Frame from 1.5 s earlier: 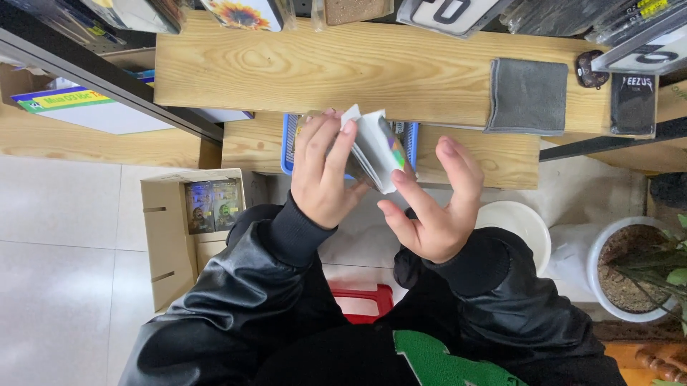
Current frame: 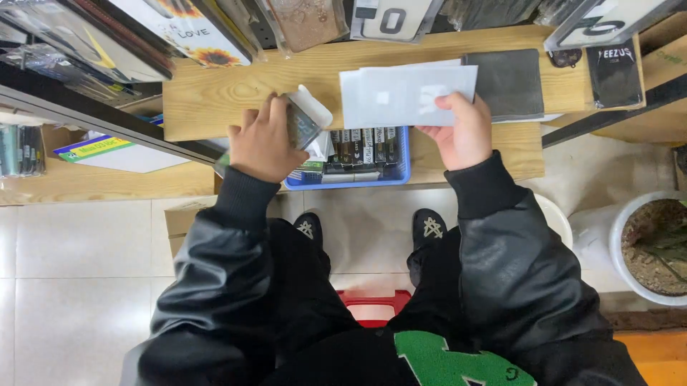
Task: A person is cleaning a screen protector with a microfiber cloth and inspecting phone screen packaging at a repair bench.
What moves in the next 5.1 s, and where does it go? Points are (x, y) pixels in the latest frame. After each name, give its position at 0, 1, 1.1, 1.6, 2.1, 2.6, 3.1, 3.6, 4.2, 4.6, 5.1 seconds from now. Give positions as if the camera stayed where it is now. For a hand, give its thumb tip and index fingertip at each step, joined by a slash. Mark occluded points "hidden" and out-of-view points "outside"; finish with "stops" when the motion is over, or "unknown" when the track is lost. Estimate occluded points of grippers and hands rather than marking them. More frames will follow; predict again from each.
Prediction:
green holographic gorilla package box: (294, 123) (283, 92) (284, 102) stops
screen protector in white sleeve: (408, 86) (374, 108) (371, 107) (357, 81) (362, 82) (361, 83) (365, 84) (360, 101) (358, 94) (352, 95) (347, 92)
white protective sleeve: (410, 98) (389, 118) (388, 118) (361, 92) (366, 92) (364, 89) (368, 92) (364, 109) (378, 95) (384, 98) (364, 152)
left hand: (299, 156)/(284, 110) (330, 93)/(312, 75) (340, 107)/(340, 90) (339, 98)/(345, 93) (344, 100)/(354, 86) (360, 105)/(348, 73) (353, 108)/(353, 98) (357, 117)/(350, 107) (366, 133)/(355, 98) (359, 124)/(350, 99) (307, 159)/(311, 173)
right hand: (433, 98)/(443, 83) (405, 113)/(418, 99) (397, 113)/(410, 99) (366, 88)/(371, 74) (376, 90)/(378, 67) (371, 97)/(379, 74) (378, 101)/(380, 84) (368, 113)/(372, 102) (387, 95)/(397, 79) (398, 95)/(405, 87) (378, 156)/(382, 145)

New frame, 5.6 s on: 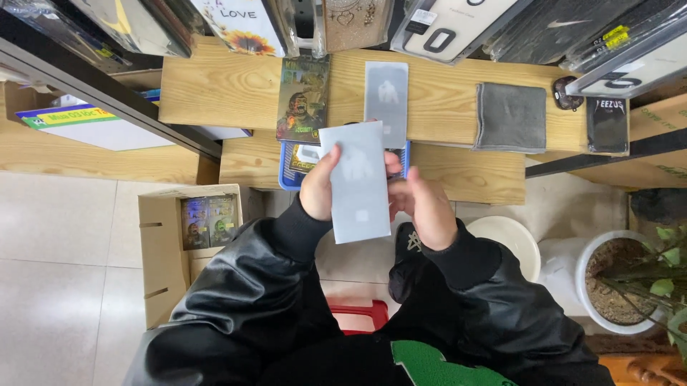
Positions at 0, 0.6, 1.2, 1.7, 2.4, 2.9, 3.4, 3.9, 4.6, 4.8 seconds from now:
white protective sleeve: (356, 182) (347, 179) (362, 186) (344, 172) (402, 255) (388, 265) (382, 230) (373, 218) hidden hidden
black glass screen protector with gorilla logo: hidden hidden (363, 124) (334, 106) (443, 183) (425, 188) (386, 220) (377, 210) (361, 197) (351, 188)
left hand: (333, 138)/(397, 151) (302, 136)/(379, 137) (329, 155)/(396, 168) (304, 135)/(373, 143) (393, 205)/(444, 249) (387, 186)/(443, 217) (368, 167)/(419, 178) (350, 156)/(403, 166) (326, 144)/(375, 132) (313, 138)/(362, 120)
right hand: (412, 169)/(377, 193) (385, 188)/(380, 213) (360, 213)/(357, 218) (389, 189)/(387, 201) (511, 147)/(452, 118) (491, 137)/(443, 116) (446, 154)/(407, 136) (408, 196)/(396, 144) (375, 259)/(348, 204) (374, 284)/(338, 228)

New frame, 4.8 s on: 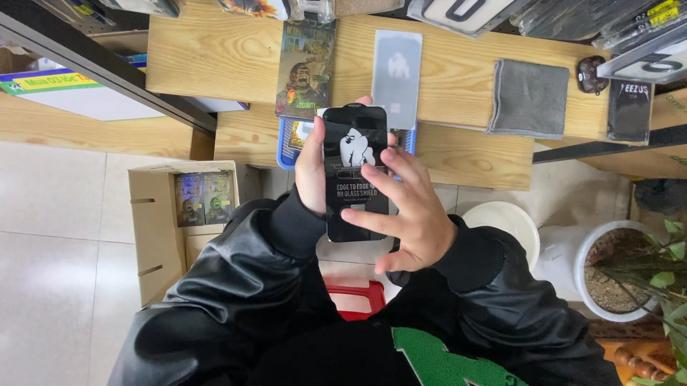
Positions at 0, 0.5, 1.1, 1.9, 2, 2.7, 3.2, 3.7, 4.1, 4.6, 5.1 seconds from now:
black glass screen protector with gorilla logo: (356, 174) (372, 190) (363, 179) (367, 190) (373, 194) (356, 173) (371, 192) (378, 203) (360, 177) (378, 204) (387, 212)
left hand: (317, 117)/(371, 98) (342, 137)/(392, 121) (330, 123)/(379, 108) (342, 133)/(397, 127) (351, 135)/(401, 132) (324, 113)/(383, 108) (348, 132)/(400, 139) (362, 145)/(417, 161) (324, 122)/(383, 120) (359, 148)/(405, 152) (380, 161)/(428, 168)
right hand: (380, 280)/(342, 219) (401, 209)/(393, 138) (368, 275)/(335, 211) (383, 249)/(346, 201) (393, 236)/(357, 186) (382, 277)/(348, 221) (406, 228)/(372, 174) (433, 193)/(419, 129) (357, 287)/(321, 241) (386, 249)/(354, 188) (405, 218)/(388, 152)

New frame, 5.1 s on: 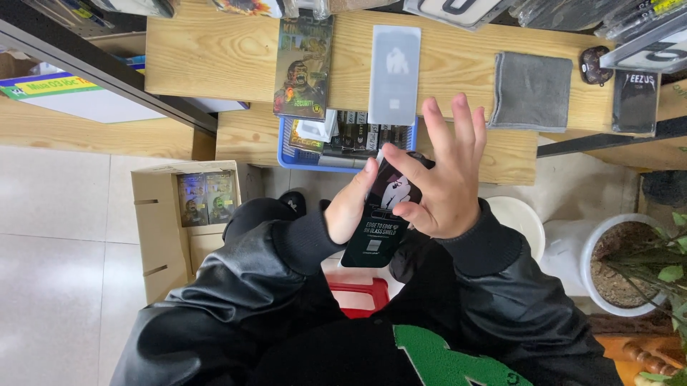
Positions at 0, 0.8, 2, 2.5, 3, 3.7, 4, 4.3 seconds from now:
white protective sleeve: hidden (344, 219) (309, 177) (297, 187) (294, 193) (301, 147) (310, 136) (323, 183)
black glass screen protector with gorilla logo: (384, 209) (378, 187) (328, 139) (323, 156) (315, 161) (340, 209) (341, 201) (347, 239)
left hand: (375, 158)/(425, 163) (341, 135)/(396, 132) (281, 93)/(335, 95) (262, 106)/(336, 97) (250, 112)/(337, 102) (273, 176)/(368, 137) (278, 173)/(371, 132) (279, 219)/(383, 186)
right hand: (402, 214)/(384, 148) (411, 179)/(412, 116) (391, 245)/(368, 178) (405, 273)/(378, 212) (409, 291)/(377, 232) (440, 297)/(413, 236) (433, 280)/(409, 229) (440, 280)/(416, 228)

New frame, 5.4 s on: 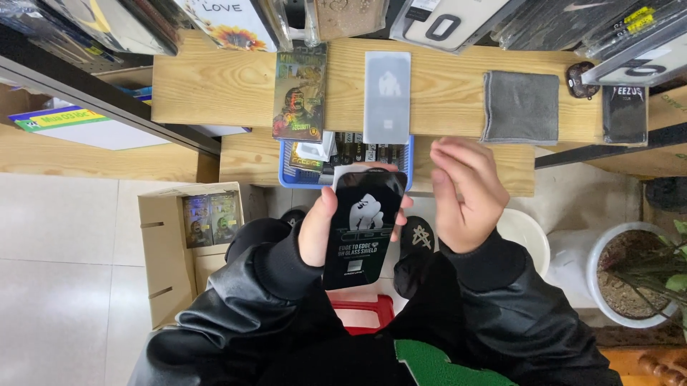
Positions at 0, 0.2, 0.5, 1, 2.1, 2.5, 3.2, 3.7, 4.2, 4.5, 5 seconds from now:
white protective sleeve: (349, 172) (344, 201) (338, 236) (334, 224) (338, 213) (349, 213) (374, 221) (361, 210) (342, 201) (345, 198) (350, 191)
black glass screen protector with gorilla logo: (363, 228) (353, 211) (322, 175) (319, 169) (352, 183) (367, 206) (392, 213) (392, 198) (432, 188) stops
left hand: (327, 187)/(401, 172) (310, 160)/(382, 158) (267, 130)/(332, 124) (268, 129)/(315, 115) (312, 133)/(339, 123) (353, 153)/(368, 132) (412, 234)/(406, 158) (395, 196)/(371, 126) (338, 177)/(348, 118) (344, 169)/(369, 137) (344, 150)/(353, 158)
right hand: (433, 168)/(430, 154) (419, 171)/(431, 186) (398, 184)/(399, 187) (361, 248)/(354, 209) (357, 288)/(341, 247) (375, 273)/(353, 231) (410, 202)/(409, 147) (413, 175)/(390, 141) (489, 164)/(409, 157) (488, 165)/(412, 163) (489, 159)/(405, 149)

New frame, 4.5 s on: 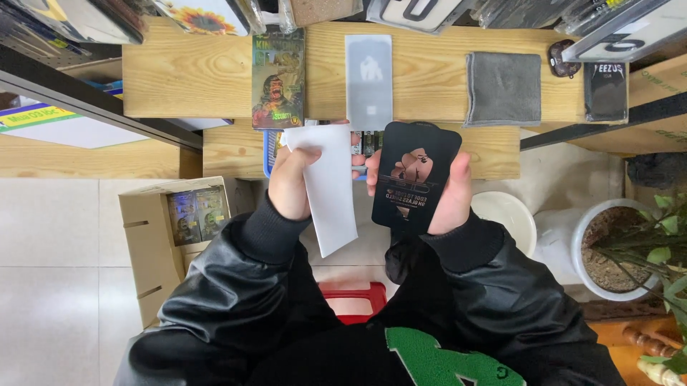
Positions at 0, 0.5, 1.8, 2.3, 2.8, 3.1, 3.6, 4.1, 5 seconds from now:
white protective sleeve: (326, 188) (332, 180) (335, 179) (337, 179) (339, 176) (346, 155) (337, 150) (342, 163) (359, 197)
black glass screen protector with gorilla logo: (414, 177) (414, 173) (412, 178) (412, 174) (410, 177) (423, 163) (445, 143) (436, 147) hidden
left hand: (324, 158)/(349, 124) (324, 139)/(334, 147) (342, 143)/(333, 146) (341, 146)/(336, 150) (345, 149)/(338, 155) (353, 153)/(347, 153) (341, 154)/(348, 152) (355, 161)/(360, 160) (374, 169)/(370, 166)
right hand: (467, 147)/(392, 149) (469, 142)/(385, 135) (471, 166)/(394, 122) (468, 148)/(385, 132) (471, 148)/(378, 150) (475, 173)/(420, 121) (509, 135)/(500, 86) (477, 157)/(496, 100) (370, 179)/(373, 152)

